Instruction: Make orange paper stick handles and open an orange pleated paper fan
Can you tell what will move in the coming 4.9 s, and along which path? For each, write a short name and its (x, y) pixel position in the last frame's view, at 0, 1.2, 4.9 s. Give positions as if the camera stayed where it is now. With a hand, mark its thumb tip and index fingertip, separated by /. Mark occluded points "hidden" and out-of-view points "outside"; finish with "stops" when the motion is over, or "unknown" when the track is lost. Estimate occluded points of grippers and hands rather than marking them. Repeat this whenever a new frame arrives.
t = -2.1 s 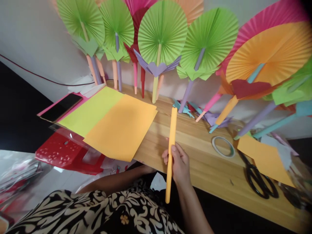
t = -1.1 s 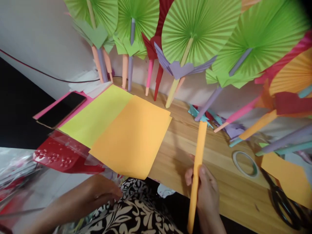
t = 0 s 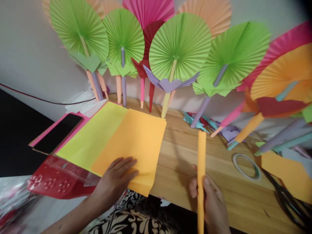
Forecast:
orange retractable paper fan with stick handle: (201, 185) (192, 181) (206, 159)
left hand: (129, 174)/(137, 173) (128, 181)/(139, 177) unknown

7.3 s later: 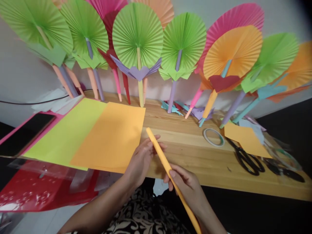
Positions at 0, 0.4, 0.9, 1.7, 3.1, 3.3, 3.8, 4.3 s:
orange retractable paper fan with stick handle: (172, 176) (171, 176) (171, 175) (174, 178) (161, 144) (161, 144) (184, 144) (183, 148)
left hand: (152, 140)/(159, 138) (151, 139)/(156, 136) (148, 136)/(155, 137) (161, 148)/(165, 141) (166, 144)/(165, 137) (167, 145)/(166, 140) (170, 159)/(172, 156) (172, 165)/(178, 170)
right hand: (168, 169)/(161, 172) (167, 170)/(159, 167) (166, 170)/(159, 167) (169, 166)/(162, 171) (178, 170)/(171, 172) (175, 169)/(170, 163) (198, 162)/(196, 157) (197, 159)/(195, 155)

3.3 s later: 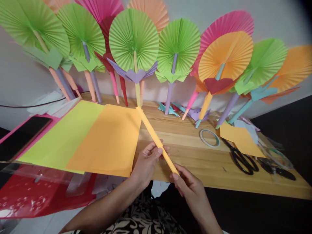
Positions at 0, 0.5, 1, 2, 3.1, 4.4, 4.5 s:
orange retractable paper fan with stick handle: (159, 145) (182, 143) (182, 146) (164, 155) (165, 153) (162, 151) (161, 150)
left hand: (164, 147)/(163, 142) (167, 161)/(169, 158) (169, 166)/(175, 171) (151, 136)/(151, 135) (149, 133)/(150, 129) stops
right hand: (172, 171)/(168, 165) (195, 163)/(193, 158) (194, 160)/(192, 156) (182, 178)/(179, 173) (187, 177)/(186, 172) (185, 177)/(183, 174) (185, 177)/(183, 173)

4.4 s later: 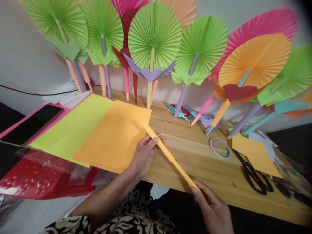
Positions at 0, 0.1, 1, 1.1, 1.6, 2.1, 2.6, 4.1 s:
orange retractable paper fan with stick handle: (169, 155) (168, 155) (169, 157) (170, 158) (161, 150) (160, 148) (159, 147) (156, 163)
left hand: (159, 137)/(160, 133) (158, 137)/(160, 133) (154, 134)/(159, 132) (157, 137)/(159, 133) (146, 130)/(149, 127) (146, 129)/(147, 129) (146, 128)/(144, 132) (140, 126)/(150, 129)
right hand: (191, 187)/(188, 182) (191, 187)/(188, 182) (188, 185)/(180, 179) (189, 185)/(179, 182) (202, 191)/(185, 187) (205, 194)/(188, 188) (195, 195)/(189, 187) (170, 201)/(165, 209)

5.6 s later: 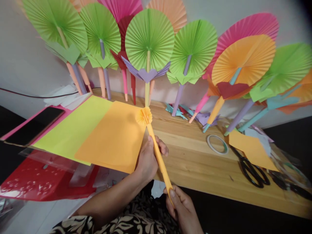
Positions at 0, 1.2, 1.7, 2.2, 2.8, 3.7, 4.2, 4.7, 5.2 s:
orange retractable paper fan with stick handle: (158, 156) (152, 144) (155, 139) (156, 140) (158, 133) (159, 132) (158, 130) (161, 132) (161, 131)
left hand: (149, 134)/(158, 143) (150, 132)/(157, 140) (153, 133)/(160, 135) (156, 136)/(162, 145) (158, 138)/(165, 148) (160, 142)/(167, 152) (161, 137)/(166, 147) (165, 141)/(170, 152) (162, 140)/(167, 150)
right hand: (170, 187)/(164, 197) (157, 185)/(154, 185) (159, 188)/(152, 189) (161, 188)/(158, 200) (160, 187)/(154, 195) (163, 183)/(157, 195) (167, 180)/(166, 176) (171, 184)/(169, 175) (166, 187)/(164, 173)

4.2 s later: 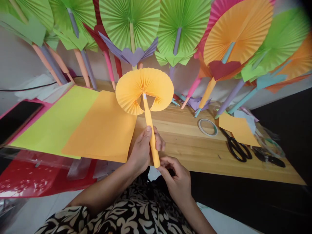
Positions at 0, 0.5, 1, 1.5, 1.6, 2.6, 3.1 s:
orange retractable paper fan with stick handle: (148, 117) (151, 118) (150, 117) (160, 126) (161, 127) (156, 143) (154, 144)
left hand: (150, 123)/(157, 134) (154, 127)/(160, 138) (152, 127)/(158, 137) (162, 142)/(166, 153) (163, 144)/(167, 158) (152, 131)/(149, 138) (143, 130)/(146, 135)
right hand: (159, 164)/(158, 162) (163, 168)/(160, 160) (159, 171)/(156, 158) (167, 135)/(160, 129) (162, 133)/(153, 131) (157, 154)/(154, 167) (156, 154)/(151, 166)

